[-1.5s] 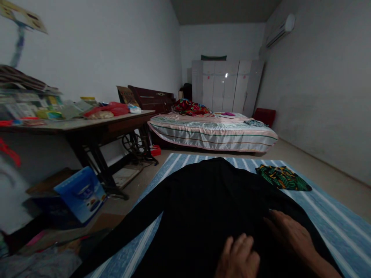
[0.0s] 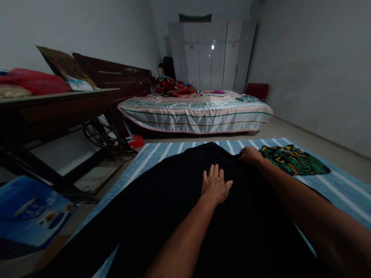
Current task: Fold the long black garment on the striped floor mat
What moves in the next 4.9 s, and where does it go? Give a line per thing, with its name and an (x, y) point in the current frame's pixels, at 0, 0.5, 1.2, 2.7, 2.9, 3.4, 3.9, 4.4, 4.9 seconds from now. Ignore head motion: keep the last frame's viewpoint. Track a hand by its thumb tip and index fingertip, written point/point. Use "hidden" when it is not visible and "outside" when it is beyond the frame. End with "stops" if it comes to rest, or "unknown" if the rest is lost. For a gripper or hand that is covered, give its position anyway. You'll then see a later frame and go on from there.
left hand: (232, 181)/(223, 171) (233, 182)/(225, 171) (232, 182)/(226, 172) (233, 183)/(226, 173) (233, 183)/(226, 172) (233, 182)/(227, 173) (234, 183)/(227, 173) (228, 180)/(226, 178) (185, 163)/(182, 162)
right hand: (240, 159)/(240, 157) (242, 154)/(244, 152) (230, 154)/(230, 155) unknown

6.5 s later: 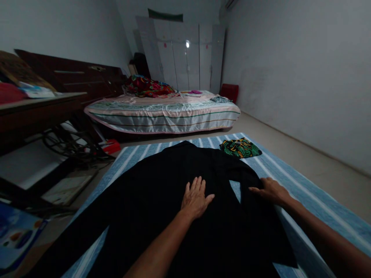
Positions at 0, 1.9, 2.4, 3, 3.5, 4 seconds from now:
long black long-sleeved garment: (180, 212) hidden (179, 224) (179, 229) (181, 235) (180, 237)
left hand: (213, 194)/(205, 181) (214, 194)/(206, 181) (216, 194)/(208, 182) (248, 269)/(232, 235) outside/(240, 242) outside/(255, 264)

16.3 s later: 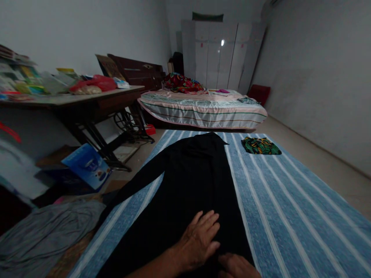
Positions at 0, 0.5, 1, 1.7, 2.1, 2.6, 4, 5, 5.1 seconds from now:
long black long-sleeved garment: hidden hidden (193, 196) (192, 195) (192, 195) (192, 195) (193, 190) stops
left hand: (214, 248)/(221, 228) (214, 248)/(221, 228) (213, 245)/(222, 227) (213, 246)/(222, 228) (214, 247)/(222, 229) (214, 248)/(222, 229) (214, 232)/(220, 226) stops

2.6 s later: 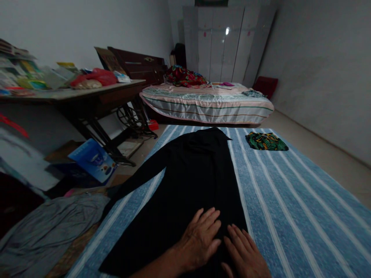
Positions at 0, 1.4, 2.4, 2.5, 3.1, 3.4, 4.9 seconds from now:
long black long-sleeved garment: (193, 192) (194, 186) (194, 185) (194, 184) (197, 182) stops
left hand: (215, 245)/(223, 226) (215, 230)/(221, 223) (213, 228)/(220, 221) (214, 227)/(220, 222) (235, 180)/(236, 183) (235, 172)/(230, 169) (229, 171)/(224, 168)
right hand: (226, 257)/(223, 240) (214, 183)/(221, 188) (215, 179)/(218, 186) (221, 176)/(224, 183) (232, 182)/(235, 188) (233, 188)/(233, 188) (219, 209)/(214, 203)

